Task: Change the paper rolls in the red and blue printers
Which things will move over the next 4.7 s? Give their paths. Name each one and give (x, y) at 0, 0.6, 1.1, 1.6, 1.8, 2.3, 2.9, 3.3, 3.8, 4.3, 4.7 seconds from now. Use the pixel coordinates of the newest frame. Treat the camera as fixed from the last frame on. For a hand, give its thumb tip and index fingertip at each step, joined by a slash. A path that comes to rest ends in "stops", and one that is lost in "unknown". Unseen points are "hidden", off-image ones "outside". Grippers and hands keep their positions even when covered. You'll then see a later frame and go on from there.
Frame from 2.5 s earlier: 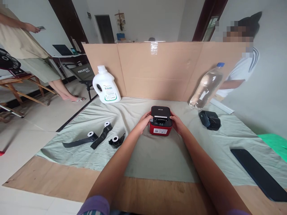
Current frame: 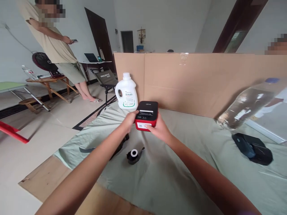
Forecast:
red and black printer: (147, 116) (126, 113) stops
dark blue printer: (252, 149) (252, 149) (252, 149) (249, 149) (247, 148) (180, 140) stops

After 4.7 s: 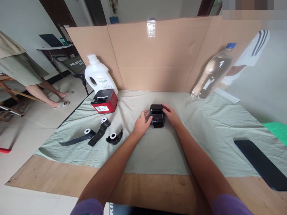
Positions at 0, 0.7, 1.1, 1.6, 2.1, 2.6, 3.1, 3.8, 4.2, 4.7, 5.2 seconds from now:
black paper roll with white core: (105, 122) (105, 122) (105, 122) (105, 122) (105, 122) (101, 116) (155, 107) (156, 109) (156, 110) stops
black paper roll with white core: hidden (158, 113) (160, 99) (97, 124) (107, 123) (114, 123) stops
left hand: (151, 117)/(148, 112) (151, 117)/(148, 113) (151, 116)/(149, 113) (151, 116)/(149, 112) (152, 116)/(149, 112) (152, 116)/(149, 111) (151, 118)/(149, 112) (152, 116)/(150, 113) (152, 116)/(150, 112) (151, 117)/(149, 111) (154, 123)/(158, 120)
right hand: (163, 109)/(160, 104) (158, 113)/(157, 111) (159, 99)/(159, 97) (93, 124)/(92, 126) (108, 120)/(113, 120) (102, 119)/(101, 116) (157, 107)/(153, 106) (157, 111)/(153, 107) (157, 110)/(155, 108) (156, 110)/(155, 109) (161, 100)/(159, 98)

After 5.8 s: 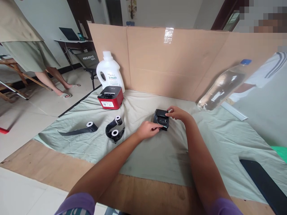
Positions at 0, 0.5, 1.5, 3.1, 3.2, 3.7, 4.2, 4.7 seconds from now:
red and black printer: (111, 98) (111, 98) (111, 98) (111, 98) (111, 98) (111, 98) (116, 96) (165, 120)
dark blue printer: (161, 119) (162, 119) (161, 121) (216, 122) (214, 120) (218, 121) stops
left hand: (157, 129)/(162, 127) (157, 125)/(161, 116) (154, 122)/(159, 116) (216, 116)/(209, 115) (205, 114)/(199, 113) (104, 90)/(102, 90) (107, 94)/(110, 90) (154, 120)/(154, 111)
right hand: (166, 115)/(167, 112) (165, 116)/(166, 113) (165, 115)/(167, 117) (223, 115)/(226, 116) (226, 110)/(233, 110) (135, 104)/(135, 98) (116, 106)/(127, 88) (162, 131)/(175, 116)

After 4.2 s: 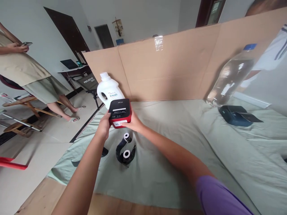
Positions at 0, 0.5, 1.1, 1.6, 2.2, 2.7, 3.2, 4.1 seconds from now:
red and black printer: (120, 113) (178, 128) (173, 129) stops
left hand: (111, 113)/(113, 108) (166, 132)/(162, 121) (162, 132)/(161, 123) (161, 132)/(160, 123) (162, 133)/(162, 130) (177, 181)/(178, 167) (164, 193)/(168, 169) (159, 189)/(165, 169)
right hand: (122, 124)/(130, 103) (177, 143)/(187, 122) (174, 142)/(184, 123) (174, 141)/(185, 123) (175, 142)/(184, 123) stops

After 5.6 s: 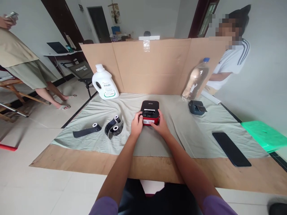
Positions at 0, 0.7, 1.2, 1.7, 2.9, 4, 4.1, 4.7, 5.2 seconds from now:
black paper roll with white core: (117, 119) (117, 119) (117, 119) (117, 119) (117, 119) (116, 115) (116, 114) (123, 113) (142, 106)
black paper roll with white core: hidden hidden (149, 108) (147, 106) (116, 113) (120, 120) stops
left hand: (141, 116)/(142, 112) (145, 118)/(142, 114) (143, 119)/(143, 114) (141, 118)/(142, 114) (138, 114)/(143, 112) (137, 114)/(142, 113) (138, 113)/(143, 113) (141, 116)/(141, 112) (141, 116)/(136, 109)
right hand: (150, 122)/(158, 109) (152, 121)/(158, 110) (154, 121)/(158, 110) (150, 108)/(151, 109) (116, 115)/(115, 111) (108, 118)/(106, 116) (115, 119)/(112, 117) (127, 115)/(122, 109) (144, 105)/(143, 102)

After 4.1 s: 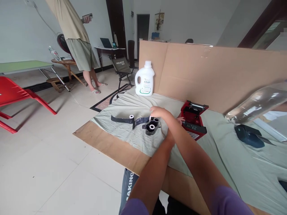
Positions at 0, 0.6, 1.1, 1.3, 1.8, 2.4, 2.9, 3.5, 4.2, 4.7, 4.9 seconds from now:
red and black printer: (193, 123) (195, 125) (195, 125) (195, 125) (195, 126) (193, 125) (192, 125) (192, 126) (191, 125) (191, 125) (183, 112)
black paper roll with white core: (152, 113) (168, 115) (192, 114) (193, 118) (188, 118) hidden hidden hidden hidden hidden hidden
left hand: (180, 120)/(186, 122) (181, 124)/(182, 119) (185, 125)/(182, 115) (187, 131)/(193, 127) (188, 133)/(196, 132) (188, 134)/(196, 133) (189, 135)/(198, 133) (185, 128)/(186, 117) (186, 127)/(186, 115) (184, 123)/(183, 123) (174, 111)/(175, 112)
right hand: (150, 117)/(148, 115) (174, 119)/(168, 110) (197, 114)/(195, 111) (198, 116)/(196, 113) (193, 120)/(188, 117) (214, 108)/(210, 108) (202, 124)/(201, 110) (205, 127)/(197, 115) (201, 125)/(195, 117) (193, 138)/(199, 120) (183, 122)/(189, 107)

